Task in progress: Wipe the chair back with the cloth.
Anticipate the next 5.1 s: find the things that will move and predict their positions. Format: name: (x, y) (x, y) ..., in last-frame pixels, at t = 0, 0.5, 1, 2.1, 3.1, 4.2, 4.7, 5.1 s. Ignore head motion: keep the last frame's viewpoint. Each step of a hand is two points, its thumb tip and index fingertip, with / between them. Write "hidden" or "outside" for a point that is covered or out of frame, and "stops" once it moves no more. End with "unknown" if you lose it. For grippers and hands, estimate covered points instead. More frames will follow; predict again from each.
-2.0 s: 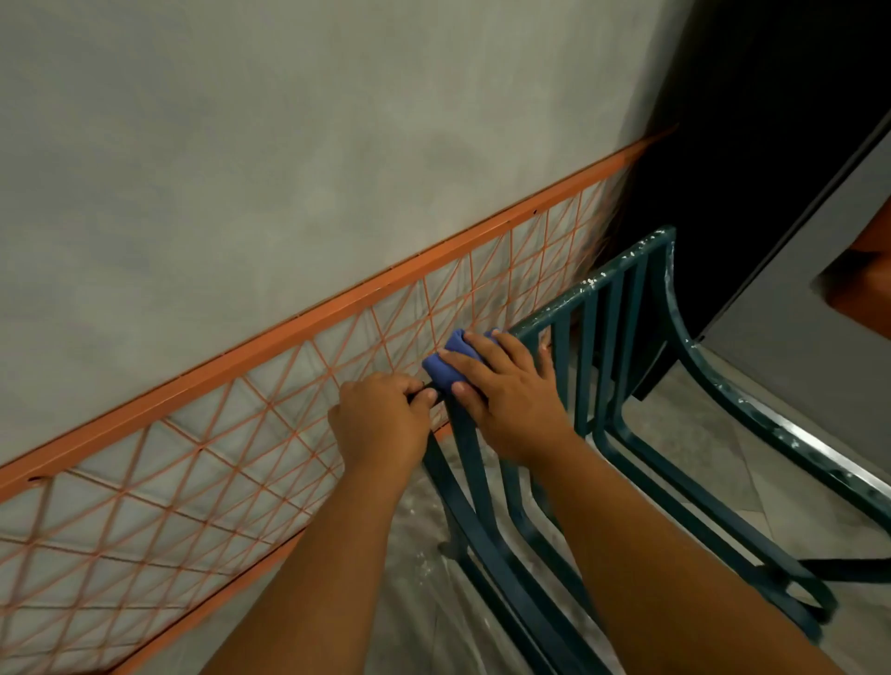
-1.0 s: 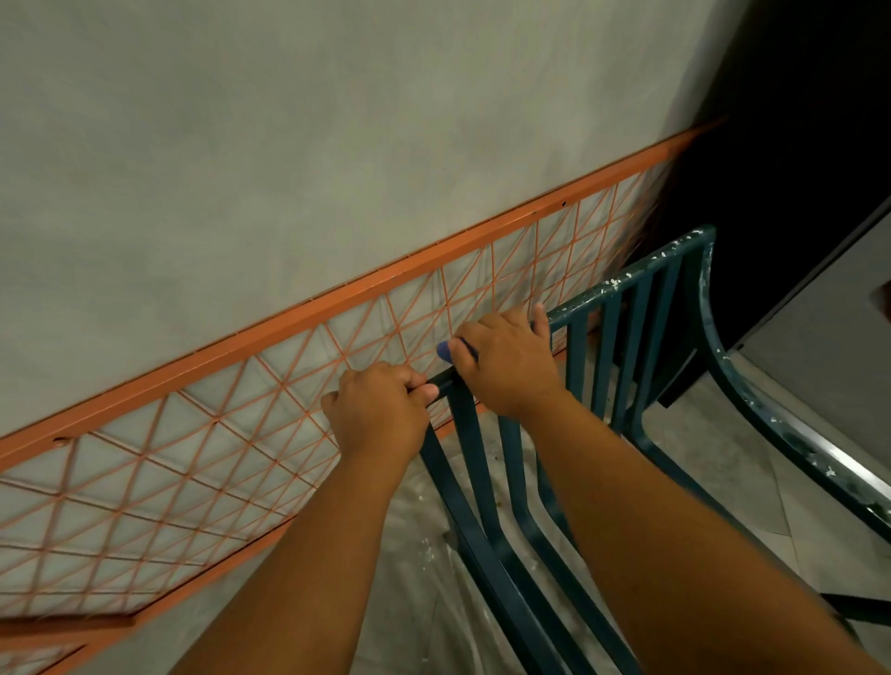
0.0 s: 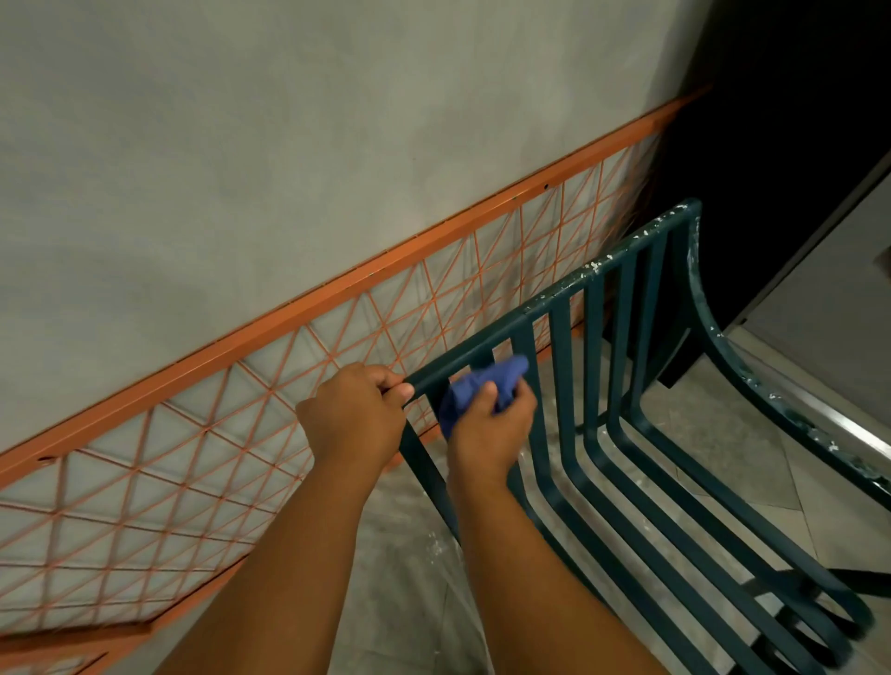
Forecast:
blue cloth: (483, 385) (476, 361) (464, 314) (425, 351) (560, 264) (555, 280) (538, 296) (543, 380)
left hand: (405, 374)/(403, 386) (404, 375)/(402, 384) (402, 372)/(402, 382) (405, 377)/(382, 370) (497, 292)/(493, 259) (490, 264)/(478, 253) (480, 258)/(470, 247) (497, 268)/(484, 254)
right hand: (488, 382)/(500, 368) (486, 356)/(502, 346) (441, 339)/(446, 329) (431, 373)/(425, 348) (557, 288)/(542, 257) (536, 317)/(516, 300) (529, 335)/(511, 307) (536, 391)/(537, 361)

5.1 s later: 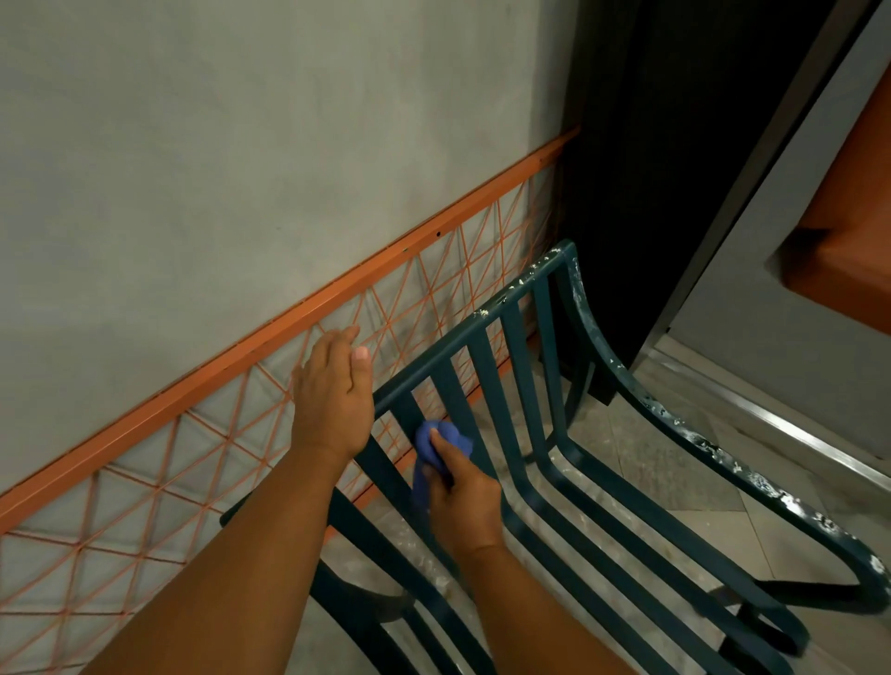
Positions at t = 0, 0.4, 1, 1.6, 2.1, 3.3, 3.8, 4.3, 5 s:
blue cloth: (434, 448) (490, 321) (480, 297) (532, 287) (451, 314) (493, 317) (521, 266) (527, 271) (579, 231)
left hand: (356, 346)/(353, 326) (422, 318)/(411, 283) (422, 318)/(407, 279) (415, 319)/(400, 279) (414, 323)/(400, 277) (425, 323)/(409, 287) (447, 326)/(416, 286) (485, 289)/(477, 238) (494, 287)/(486, 242)
right hand: (428, 462)/(428, 428) (486, 338)/(491, 301) (464, 329)/(447, 313) (456, 300)/(469, 313) (459, 317)/(448, 309) (473, 353)/(471, 318) (495, 295)/(486, 276) (513, 294)/(524, 264) (531, 247)/(522, 245)

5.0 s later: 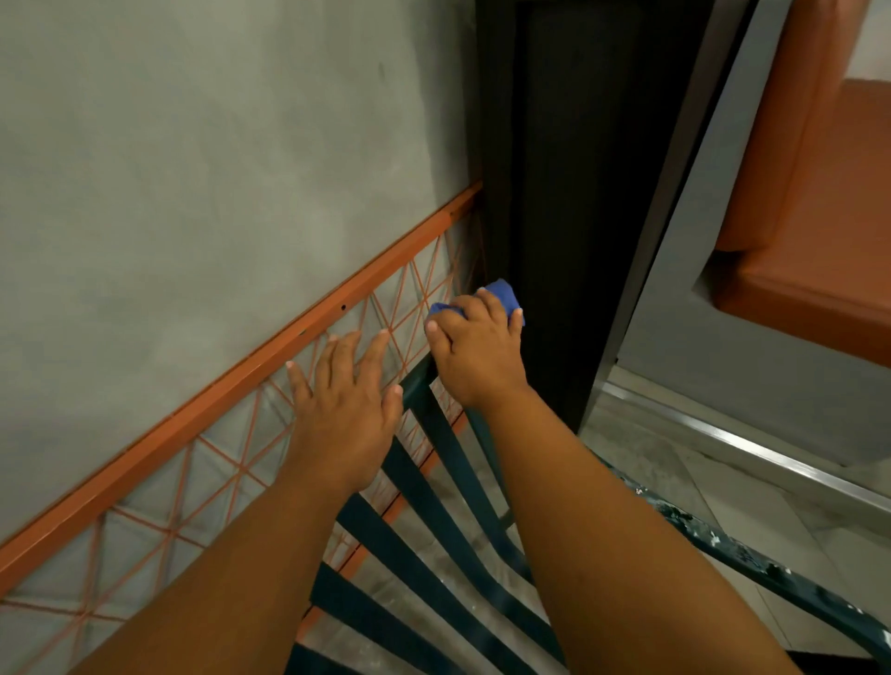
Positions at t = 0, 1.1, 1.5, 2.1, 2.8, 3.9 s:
blue cloth: (487, 296) (475, 398) (469, 389) (468, 447) (462, 410) (468, 318)
right hand: (434, 321)/(428, 318) (446, 431)/(479, 394) (450, 417)/(475, 383) (456, 470)/(475, 443) (467, 453)/(451, 415) (460, 287)/(466, 307)

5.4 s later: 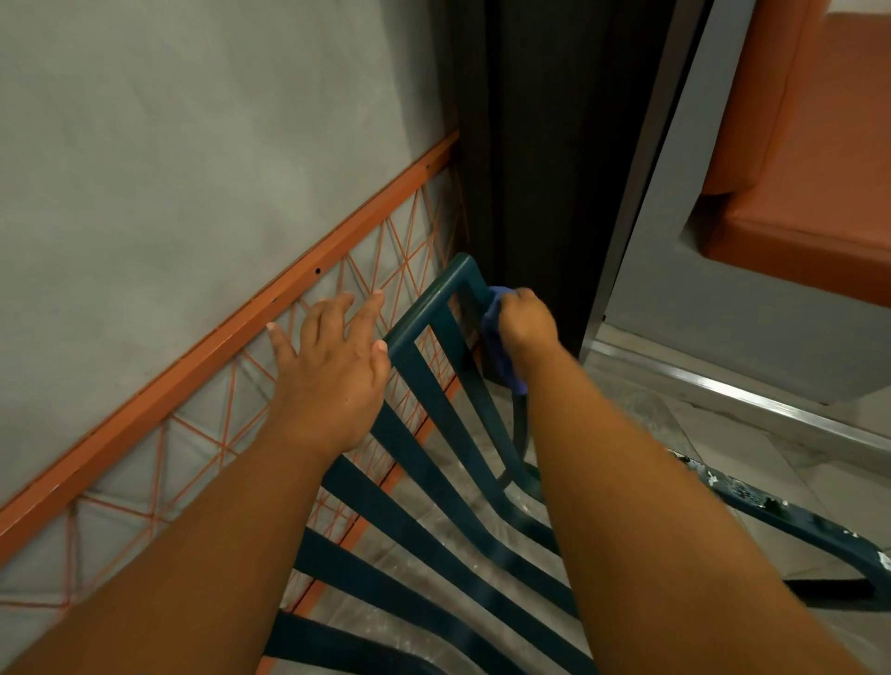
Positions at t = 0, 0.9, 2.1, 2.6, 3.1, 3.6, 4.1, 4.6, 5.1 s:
blue cloth: (497, 331) (495, 297) (515, 358) (527, 355) (563, 381) (532, 365) (567, 380) (576, 389) (640, 430)
left hand: (375, 335)/(372, 285) (376, 334)/(375, 285) (427, 314)/(454, 293) (427, 311)/(454, 291) (426, 311)/(454, 292) (426, 311)/(455, 291) (430, 312)/(455, 291) (524, 391)/(557, 339) (501, 420)/(544, 367)
right hand: (504, 295)/(493, 300) (494, 306)/(502, 285) (512, 308)/(502, 327) (534, 361)/(538, 355) (570, 389)/(572, 390) (545, 352)/(540, 358) (550, 385)/(553, 354) (543, 399)/(551, 357) (587, 411)/(588, 386)

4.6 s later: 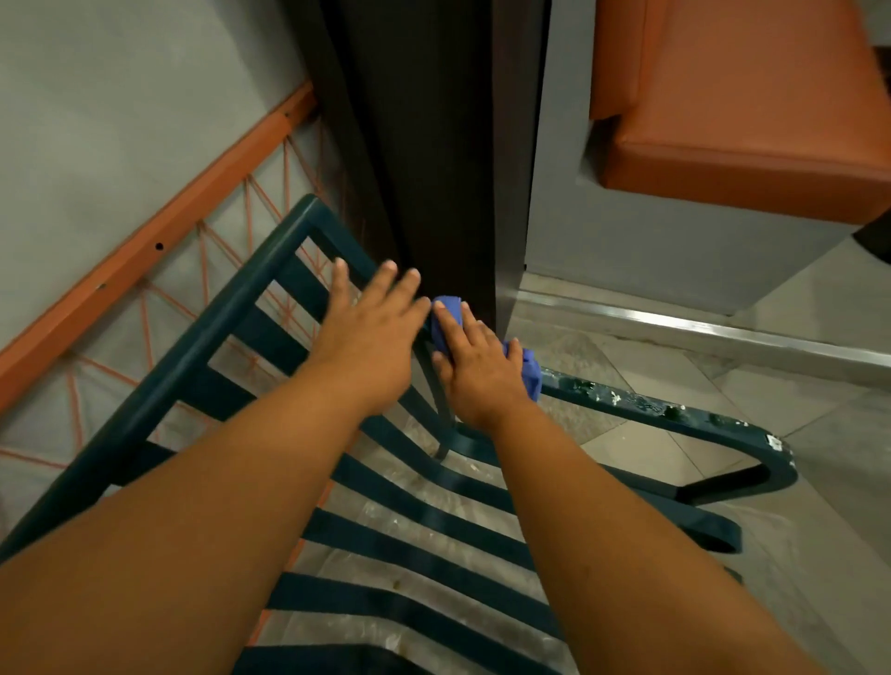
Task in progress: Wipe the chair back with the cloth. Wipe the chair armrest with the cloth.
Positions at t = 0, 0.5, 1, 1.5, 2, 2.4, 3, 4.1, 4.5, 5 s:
blue cloth: (471, 331) (542, 362) (576, 376) (605, 380) (678, 403) (641, 396) (660, 389) (661, 410) (693, 419) (720, 422)
left hand: (406, 340)/(433, 278) (393, 378)/(433, 313) (385, 381)/(432, 316) (385, 381)/(434, 317) (389, 383)/(433, 317) (388, 387)/(433, 319) (417, 391)/(441, 319) (521, 439)/(547, 365) (596, 456)/(598, 376) (600, 456)/(647, 384)
right hand: (437, 348)/(440, 302) (486, 353)/(487, 327) (527, 370)/(532, 357) (514, 358)/(517, 358) (590, 379)/(595, 395) (585, 408)/(582, 363) (642, 406)/(630, 338) (629, 433)/(610, 388) (693, 450)/(656, 401) (693, 432)/(689, 392)

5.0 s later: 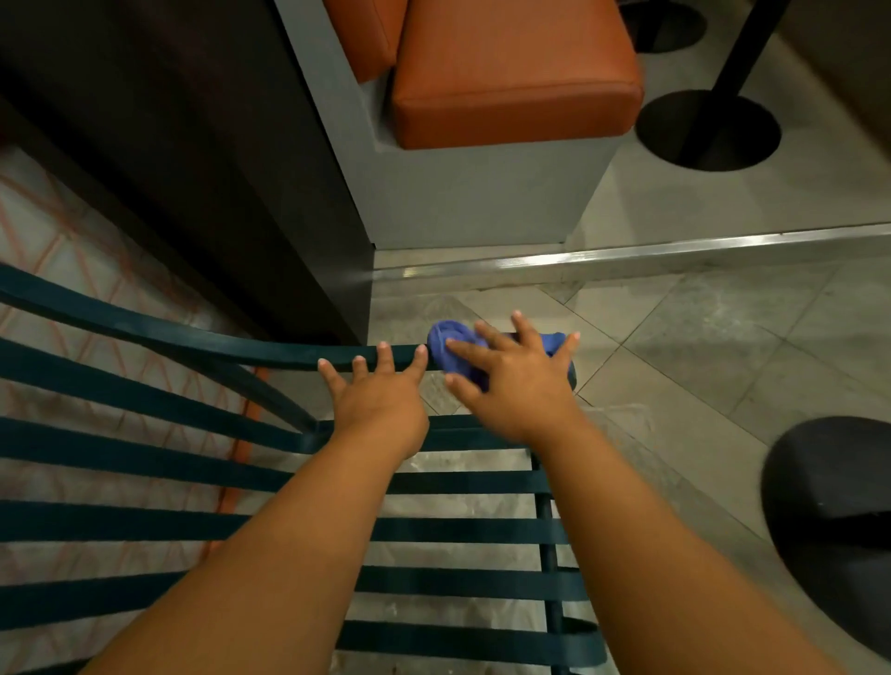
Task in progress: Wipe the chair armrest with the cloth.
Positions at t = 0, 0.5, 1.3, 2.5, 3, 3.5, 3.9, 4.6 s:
blue cloth: (477, 349) (472, 354) (490, 359) (531, 338) (566, 358) (547, 354) (534, 347) (564, 388)
left hand: (393, 415)/(422, 333) (396, 404)/(421, 331) (399, 409)/(422, 332) (440, 400)/(473, 330) (447, 402)/(470, 330) (446, 402)/(471, 328) (506, 352)/(500, 305) (527, 342)/(533, 309)
right hand: (451, 366)/(451, 329) (468, 364)/(452, 333) (476, 338)/(474, 333) (509, 350)/(511, 327) (500, 328)/(497, 337) (504, 339)/(500, 333) (534, 347)/(525, 328) (540, 351)/(541, 369)

